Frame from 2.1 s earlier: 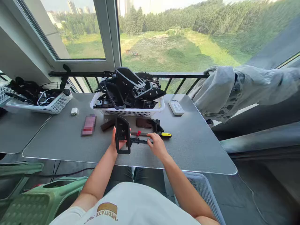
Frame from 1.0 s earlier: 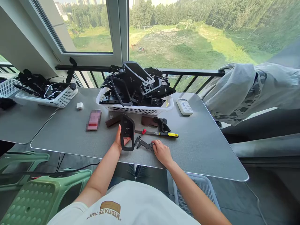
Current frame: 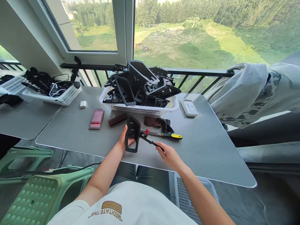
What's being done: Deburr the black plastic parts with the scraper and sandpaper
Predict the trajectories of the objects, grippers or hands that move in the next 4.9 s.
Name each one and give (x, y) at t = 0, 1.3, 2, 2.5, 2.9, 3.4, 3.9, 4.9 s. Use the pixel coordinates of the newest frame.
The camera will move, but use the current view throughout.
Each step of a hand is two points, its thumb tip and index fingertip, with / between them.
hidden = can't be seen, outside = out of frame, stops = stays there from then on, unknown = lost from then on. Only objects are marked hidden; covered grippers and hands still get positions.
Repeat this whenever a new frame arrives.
black caliper: (152, 142) (151, 141) (149, 141) (148, 142) (148, 142) (148, 142) (149, 142) (145, 156)
right hand: (157, 147)/(152, 144) (152, 142)/(151, 140) (152, 144)/(147, 137) (150, 145)/(148, 139) (150, 146)/(147, 139) (150, 146)/(147, 139) (151, 146)/(149, 136) (145, 158)/(146, 154)

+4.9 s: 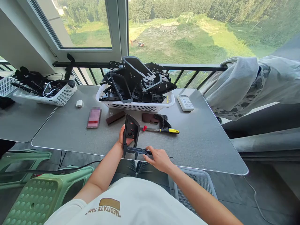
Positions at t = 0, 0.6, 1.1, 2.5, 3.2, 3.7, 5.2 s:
black plastic frame part: (131, 134) (131, 134) (131, 134) (131, 134) (130, 132) (125, 131) (126, 127)
black caliper: (144, 152) (144, 152) (153, 137) (151, 138) (152, 133) (151, 140) (147, 136)
left hand: (125, 123)/(133, 124) (124, 123)/(133, 124) (127, 123)/(137, 125) (127, 123)/(137, 124) (122, 124)/(129, 121) (114, 128)/(120, 121) (127, 127)/(122, 124)
right hand: (144, 154)/(145, 150) (144, 154)/(143, 148) (152, 140)/(150, 133) (148, 139)/(145, 132) (151, 136)/(150, 131) (151, 144)/(150, 138) (145, 138)/(143, 133)

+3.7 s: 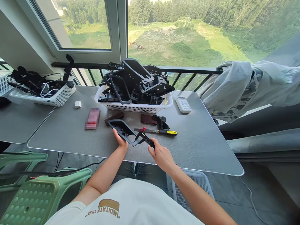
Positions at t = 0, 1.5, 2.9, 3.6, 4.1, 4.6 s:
black plastic frame part: (123, 132) (125, 128) (132, 136) stops
black caliper: (149, 141) (146, 138) (154, 136) (154, 138) (153, 138) (151, 135)
left hand: (112, 129)/(119, 123) (126, 128)/(121, 125) (129, 124)/(137, 126) (128, 125)/(136, 127) stops
right hand: (150, 146)/(148, 140) (144, 139)/(142, 135) (152, 138)/(150, 129) (152, 142)/(150, 132) (151, 142)/(149, 133) (149, 138)/(146, 130)

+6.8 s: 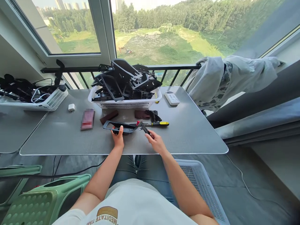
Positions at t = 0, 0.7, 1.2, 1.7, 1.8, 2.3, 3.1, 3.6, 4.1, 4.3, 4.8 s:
black plastic frame part: (120, 128) (120, 127) (119, 127) (120, 127) (121, 127) (112, 124) (130, 115) (125, 125) (125, 116) (125, 112) (129, 104)
black caliper: (147, 131) (152, 134) (152, 134) (151, 134) (150, 134) (132, 125) (132, 134) stops
metal file with yellow-black handle: (153, 124) (153, 124) (153, 124) (153, 124) (153, 124) (153, 124) (153, 124) (153, 124) (146, 123) (147, 125) (154, 96)
left hand: (121, 126)/(116, 125) (121, 124)/(116, 124) (119, 124)/(117, 123) (113, 123)/(119, 122) (112, 123)/(119, 122) (98, 124)/(107, 117) (130, 121)/(131, 132) (126, 110)/(122, 110) (125, 99)/(123, 104) (126, 96)/(124, 101) (133, 93)/(132, 89)
right hand: (144, 133)/(144, 132) (149, 132)/(148, 129) (148, 133)/(147, 130) (146, 135)/(145, 129) (144, 135)/(144, 129) (131, 130)/(129, 124) (138, 101)/(137, 108) (141, 120)/(141, 121) (143, 124)/(141, 124) (142, 125)/(141, 125) (150, 95)/(146, 93)

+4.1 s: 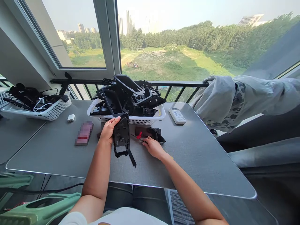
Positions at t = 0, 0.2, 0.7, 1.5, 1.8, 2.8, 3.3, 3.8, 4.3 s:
black plastic frame part: (121, 136) (122, 132) (127, 123) (126, 125) (126, 125) (132, 124) (132, 126) (133, 126) (127, 118)
metal file with yellow-black handle: (147, 143) (148, 146) (156, 118) (159, 124) (158, 124) (147, 121) (142, 121) (143, 121) (154, 122)
left hand: (123, 117)/(121, 122) (125, 115)/(122, 119) (132, 112)/(132, 106) (132, 120)/(134, 108) (131, 120)/(134, 109) (133, 114)/(136, 109) (134, 112)/(137, 116) (139, 116)/(140, 116) (135, 116)/(133, 109)
right hand: (143, 143)/(141, 143) (142, 146)/(141, 145) (151, 117)/(147, 112) (149, 121)/(143, 117) (149, 121)/(143, 117) (145, 111)/(140, 109) (137, 115)/(133, 113) (138, 117)/(134, 113) (147, 120)/(143, 112)

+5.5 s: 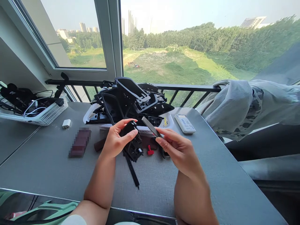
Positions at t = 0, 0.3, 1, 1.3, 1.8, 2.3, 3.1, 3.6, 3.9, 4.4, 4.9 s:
black plastic frame part: (132, 142) (138, 148) (140, 150) (139, 150) (137, 143) (131, 139) (134, 139) (135, 142) (139, 144) stops
metal file with yellow-black handle: (163, 139) (153, 142) (151, 142) (149, 142) (157, 148) (153, 162) (158, 165) (161, 172) (166, 165) (160, 163) (157, 159)
left hand: (138, 130)/(137, 122) (132, 121)/(136, 124) (137, 124)/(132, 127) (134, 124)/(131, 128) (129, 123)/(130, 123) (118, 117)/(125, 117) (128, 121)/(134, 126) (127, 120)/(132, 125) (128, 121)/(132, 127) (137, 127)/(133, 125) (137, 131)/(134, 130)
right hand: (156, 137)/(150, 129) (147, 134)/(142, 129) (142, 137)/(137, 133) (139, 137)/(136, 132) (151, 137)/(141, 125) (144, 142)/(132, 131) (146, 146)/(135, 134) (145, 152)/(132, 140) (153, 142)/(141, 132) (143, 140)/(139, 127) (142, 137)/(138, 126)

